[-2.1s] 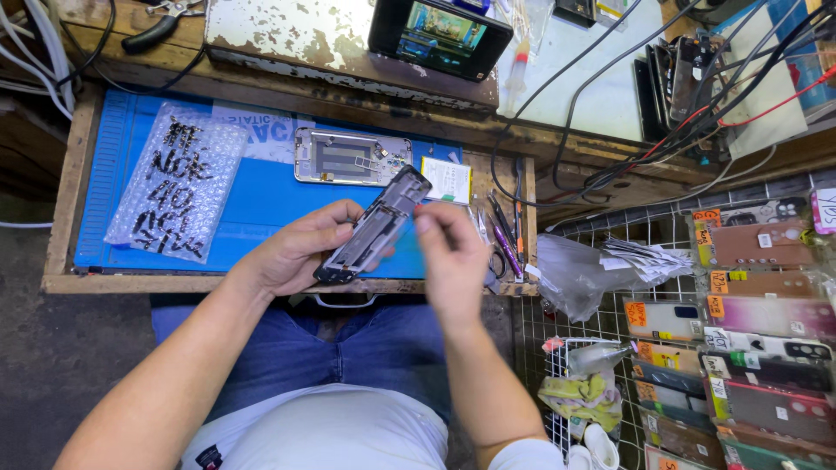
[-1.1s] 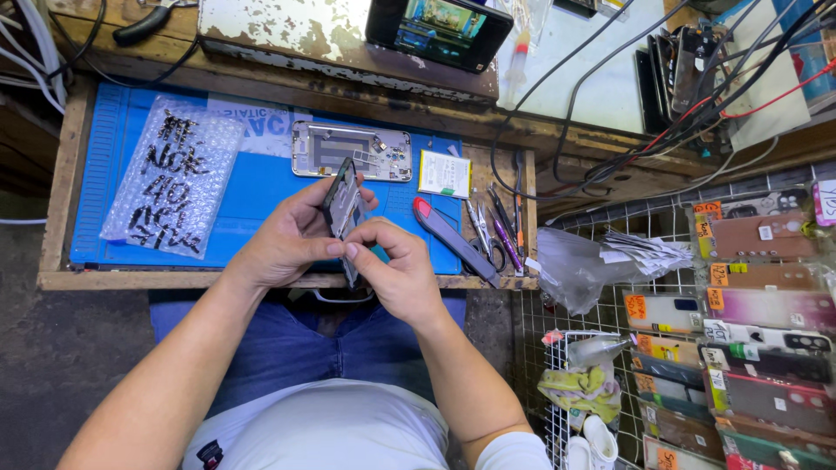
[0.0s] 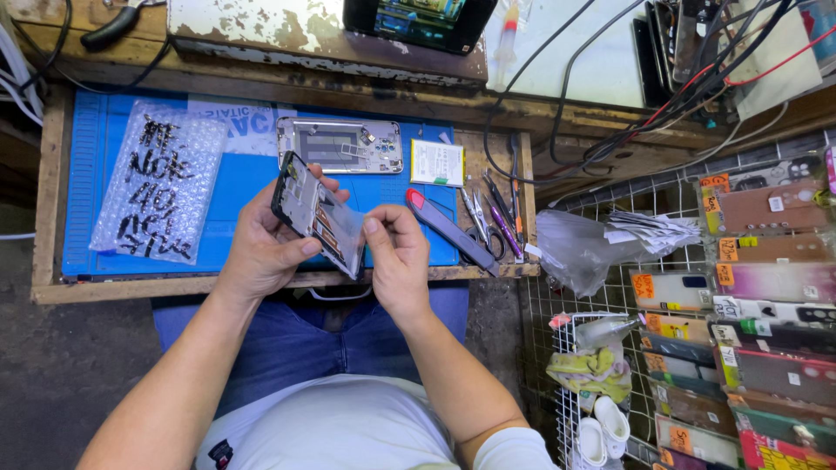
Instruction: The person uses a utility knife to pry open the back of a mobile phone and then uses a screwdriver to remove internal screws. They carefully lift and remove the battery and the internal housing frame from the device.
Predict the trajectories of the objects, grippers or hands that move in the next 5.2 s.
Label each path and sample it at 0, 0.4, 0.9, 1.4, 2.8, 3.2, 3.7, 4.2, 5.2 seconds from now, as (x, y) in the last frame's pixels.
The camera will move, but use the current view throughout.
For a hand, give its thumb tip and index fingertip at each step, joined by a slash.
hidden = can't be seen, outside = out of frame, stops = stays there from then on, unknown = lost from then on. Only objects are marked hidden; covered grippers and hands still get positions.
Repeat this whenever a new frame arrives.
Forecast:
phone housing frame: (317, 217) (316, 215) (319, 216) (321, 218) (325, 206) (340, 197) (348, 197) (346, 198) (382, 185)
phone display panel with orange flex cable: hidden hidden hidden hidden hidden (333, 191) (343, 194) (341, 195) (365, 185)
left hand: (316, 247)/(314, 170) (314, 242)/(315, 169) (315, 238)/(322, 171) (308, 230)/(326, 170) (320, 217)/(324, 159) (343, 217)/(318, 137) (343, 230)/(320, 143) (344, 234)/(326, 144) (363, 273)/(350, 222)
right hand: (369, 224)/(367, 219) (351, 256)/(361, 220) (373, 223)/(372, 193) (351, 229)/(352, 196) (346, 274)/(361, 229) (349, 265)/(361, 196) (359, 258)/(372, 180) (356, 262)/(372, 182) (381, 234)/(377, 178)

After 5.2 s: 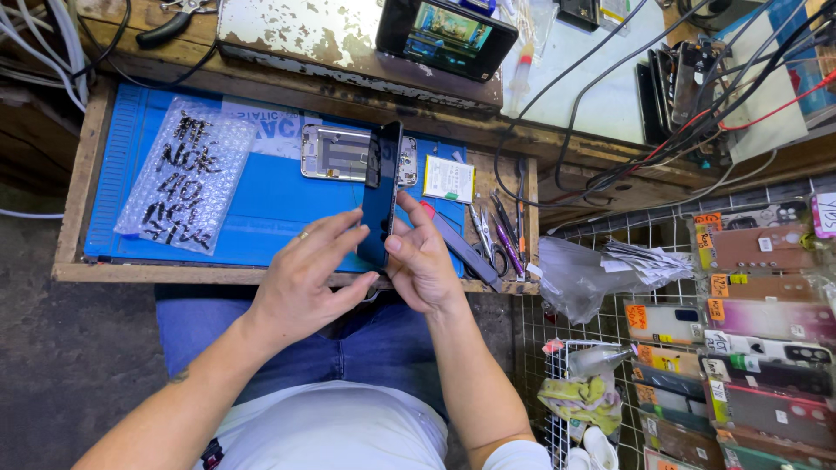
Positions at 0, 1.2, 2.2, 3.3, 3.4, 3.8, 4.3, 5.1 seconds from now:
phone housing frame: (395, 196) (395, 201) (387, 203) (374, 209) (374, 209) (355, 218) (347, 222) (333, 225)
phone display panel with orange flex cable: (379, 195) (380, 198) (373, 209) (353, 209) (354, 209) (333, 212) (323, 206) (305, 207)
left hand: (370, 278)/(363, 228) (365, 252)/(351, 206) (381, 273)/(363, 206) (373, 265)/(356, 186) (370, 267)/(351, 181) (347, 249)/(334, 190) (340, 257)/(328, 170) (333, 255)/(321, 179)
right hand: (391, 242)/(390, 190) (386, 261)/(389, 196) (376, 289)/(388, 203) (369, 283)/(394, 201) (368, 283)/(393, 201) (357, 290)/(390, 205) (350, 293)/(385, 214) (368, 280)/(362, 263)

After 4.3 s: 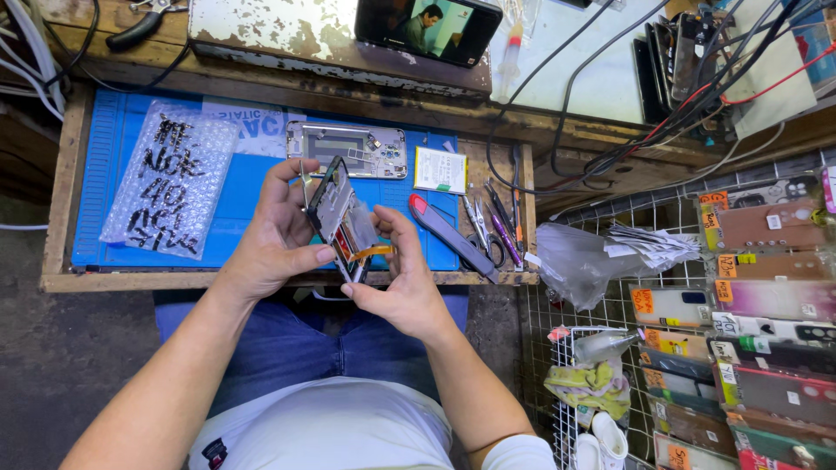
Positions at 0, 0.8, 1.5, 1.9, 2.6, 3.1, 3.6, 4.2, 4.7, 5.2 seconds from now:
phone housing frame: (338, 219) (324, 223) (348, 233) (380, 242) (382, 237) (400, 237) (399, 239) (397, 234) (368, 231) (336, 226)
phone display panel with orange flex cable: (310, 205) (294, 207) (321, 227) (355, 242) (324, 236) (302, 245) (283, 261) (144, 177) (161, 187) (161, 187)
left hand: (331, 255)/(316, 167) (326, 253)/(310, 177) (348, 284)/(336, 201) (351, 298)/(357, 218) (325, 230)/(331, 206) (270, 237)/(290, 187) (247, 254)/(252, 224) (121, 209)/(75, 197) (269, 262)/(244, 215) (321, 269)/(316, 213)
right hand: (346, 291)/(377, 209) (363, 277)/(356, 261) (349, 303)/(376, 233) (359, 291)/(371, 231) (387, 266)/(392, 209) (422, 258)/(429, 204) (422, 262)/(430, 208) (421, 260)/(437, 208) (412, 260)/(431, 216) (403, 247)/(428, 192)

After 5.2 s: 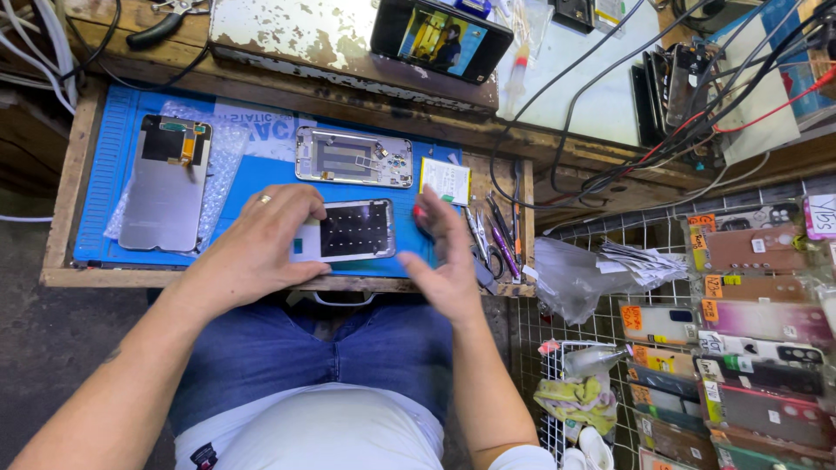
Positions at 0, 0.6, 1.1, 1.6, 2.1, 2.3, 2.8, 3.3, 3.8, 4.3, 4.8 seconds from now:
gray utility knife with red tip: (481, 272) (441, 235) (452, 235) (513, 218) (495, 216) (484, 205) (496, 207) stops
left hand: (321, 273)/(319, 217) (331, 267)/(339, 213) (325, 265)/(328, 201) (289, 267)/(278, 220) (335, 288)/(318, 230) (380, 293)/(357, 227) (380, 298)/(359, 230) (378, 296)/(355, 232) stops
right hand: (404, 255)/(431, 201) (438, 249)/(448, 229) (452, 249)/(466, 227) (507, 234)/(523, 219) (492, 233)/(503, 214) (483, 219)/(492, 201) (498, 251)/(497, 237) (376, 222)/(377, 212) (367, 215)/(373, 216) (378, 207)/(380, 202) (483, 319)/(496, 321)

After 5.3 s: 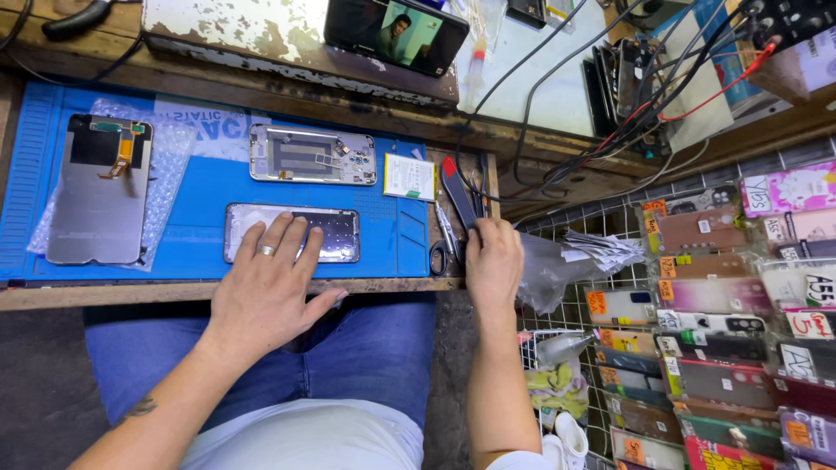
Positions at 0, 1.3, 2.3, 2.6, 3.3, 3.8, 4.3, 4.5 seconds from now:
silver precision screwdriver: (447, 231) (426, 273) (382, 276) (382, 278) (383, 278) (380, 274) (373, 284) (401, 281)
left hand: (340, 294)/(313, 229) (348, 302)/(331, 238) (351, 304)/(333, 240) (350, 304)/(332, 240) stops
right hand: (474, 231)/(478, 222) (437, 275)/(445, 255) (374, 263)/(377, 252) (373, 264)/(377, 253) (374, 262)/(380, 254) (370, 257)/(377, 252) (367, 271)/(371, 256) (397, 270)/(396, 250)

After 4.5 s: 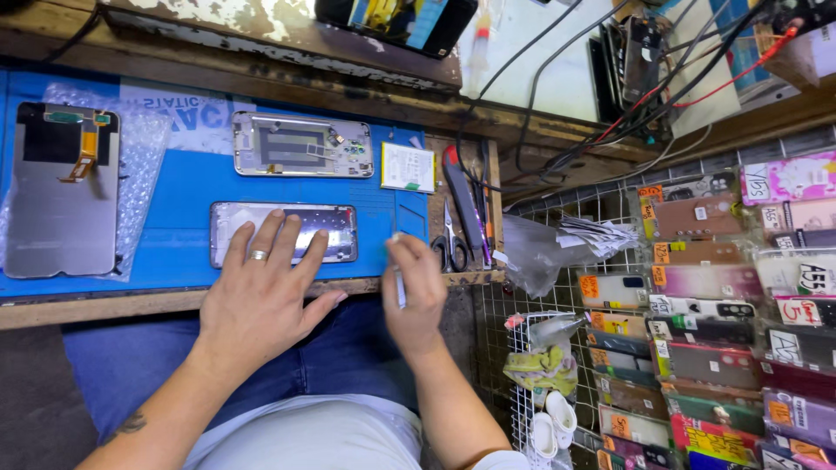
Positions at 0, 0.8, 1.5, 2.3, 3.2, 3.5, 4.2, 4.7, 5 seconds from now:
silver precision screwdriver: (398, 277) (413, 238) (413, 238) (413, 238) (413, 238) (413, 238) (413, 238) hidden hidden
purple precision screwdriver: (485, 242) (491, 233) (496, 227) (427, 242) (379, 274) (373, 273) (380, 261) (403, 230) (399, 228)
right hand: (393, 263)/(392, 242) (470, 232)/(469, 220) (494, 239)/(502, 218) (416, 254)/(431, 214) (369, 258)/(374, 244) (362, 256)/(368, 242) (367, 245)/(369, 230) (385, 233)/(377, 217) (381, 231)/(373, 215)

